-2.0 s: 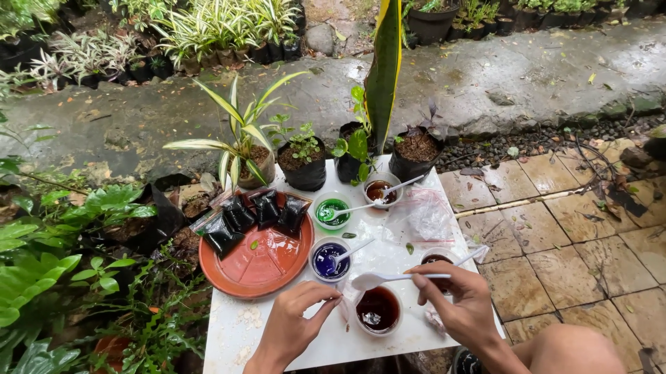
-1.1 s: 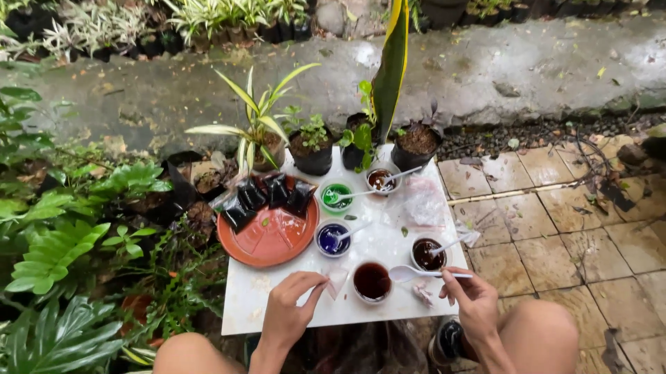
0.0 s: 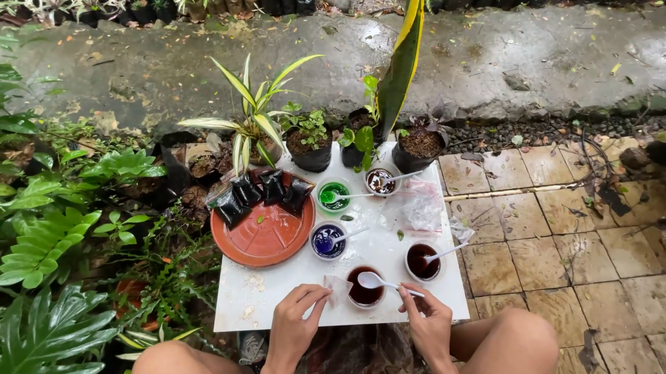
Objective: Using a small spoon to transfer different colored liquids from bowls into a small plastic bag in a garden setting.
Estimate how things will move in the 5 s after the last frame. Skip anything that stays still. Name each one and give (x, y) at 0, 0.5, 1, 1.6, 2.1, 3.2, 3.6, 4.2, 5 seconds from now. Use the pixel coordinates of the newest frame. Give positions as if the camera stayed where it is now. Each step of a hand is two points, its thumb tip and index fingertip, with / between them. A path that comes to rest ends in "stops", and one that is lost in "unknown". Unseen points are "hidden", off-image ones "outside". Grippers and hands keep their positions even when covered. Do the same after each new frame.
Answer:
white plastic spoon: (388, 285) (387, 285) (389, 289) (391, 288) (391, 289) (368, 300) (396, 288) (382, 291) (397, 294)
right hand: (401, 290)/(399, 284) (399, 291)/(397, 287) (402, 294)/(401, 289) (403, 291)/(401, 288) (400, 292)/(398, 288) (380, 313)/(378, 300) (411, 296)/(408, 288) (394, 292)/(392, 291) (413, 297)/(411, 293)

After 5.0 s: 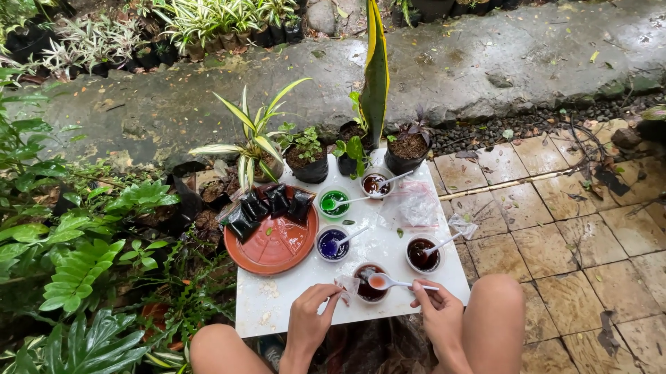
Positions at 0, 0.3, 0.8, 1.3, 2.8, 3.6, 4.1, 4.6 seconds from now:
white plastic spoon: (401, 285) (395, 281) (373, 290) (408, 280) (393, 283) (402, 285) (393, 282) (375, 290)
left hand: (339, 297)/(341, 290) (339, 297)/(341, 289) (339, 297)/(342, 288) (339, 293)/(342, 284) (337, 293)/(346, 280) (341, 288)/(345, 281) stops
right hand: (415, 285)/(414, 283) (410, 283)/(408, 279) (387, 301)/(384, 290) (425, 288)/(424, 281) (402, 284)/(400, 284) (415, 286)/(414, 283) (409, 284)/(407, 281) (383, 301)/(381, 289)

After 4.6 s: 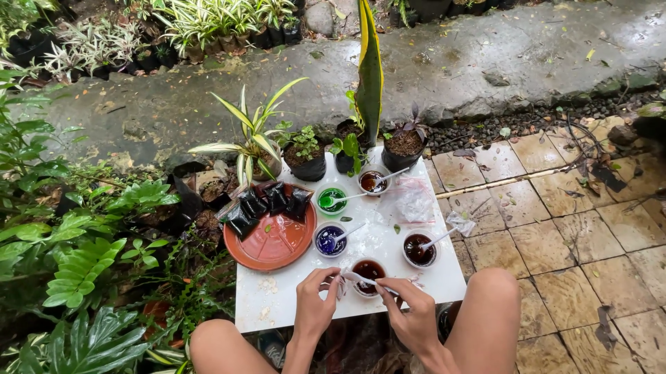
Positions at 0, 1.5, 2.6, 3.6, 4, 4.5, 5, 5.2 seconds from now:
white plastic spoon: (370, 282) (359, 288) (381, 278) (386, 273) stops
right hand: (378, 292)/(376, 280) (374, 300)/(367, 288) (391, 287)/(388, 278) (394, 273)/(393, 273) (396, 273)/(395, 273) stops

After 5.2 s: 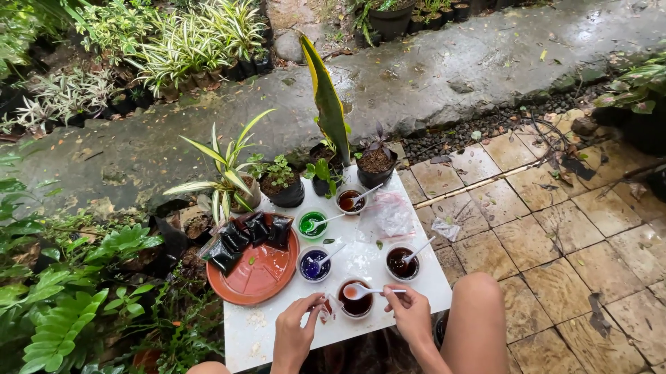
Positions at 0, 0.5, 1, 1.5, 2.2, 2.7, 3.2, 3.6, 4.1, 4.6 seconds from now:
white plastic spoon: (373, 291) (379, 290) (379, 290) (365, 293) (346, 308) (342, 307) (374, 289) (376, 293) (374, 296) (382, 293)
right hand: (385, 289)/(382, 289) (390, 288)/(388, 289) (392, 289)/(389, 287) (378, 294)/(376, 290) (350, 316)/(345, 305) (352, 317)/(345, 307) (388, 298)/(385, 288) (385, 294)/(384, 292) (379, 294)/(380, 294) (395, 291)/(392, 290)

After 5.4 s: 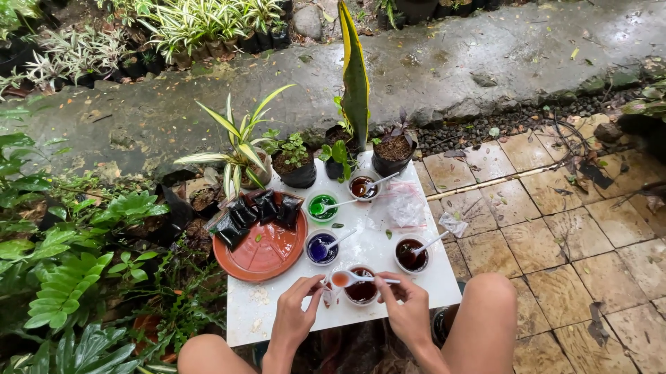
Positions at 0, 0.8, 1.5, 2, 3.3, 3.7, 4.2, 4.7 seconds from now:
white plastic spoon: (363, 279) (344, 290) (346, 290) (375, 271) (376, 278) stops
right hand: (377, 281)/(374, 277) (355, 301)/(347, 291) (359, 299)/(353, 288) (389, 278)/(387, 271) (378, 276)/(378, 272) (378, 277)/(378, 273) (379, 277)/(378, 275) (384, 276)/(382, 277)

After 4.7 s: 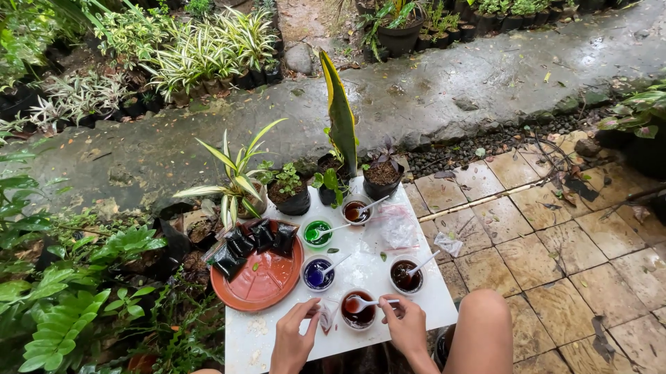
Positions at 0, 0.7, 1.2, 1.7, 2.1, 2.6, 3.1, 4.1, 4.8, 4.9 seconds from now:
white plastic spoon: (373, 302) (381, 298) (355, 305) (369, 296) (376, 301) (376, 300) (382, 297) (366, 296) (378, 300) (377, 300)
right hand: (380, 300)/(379, 300) (394, 295)/(391, 295) (364, 309)/(360, 301) (381, 298)/(378, 295) (383, 298)/(382, 300) (383, 297)/(382, 300) (397, 295)/(393, 296) (379, 301)/(376, 295) (386, 298)/(384, 298) (385, 298)/(384, 298)

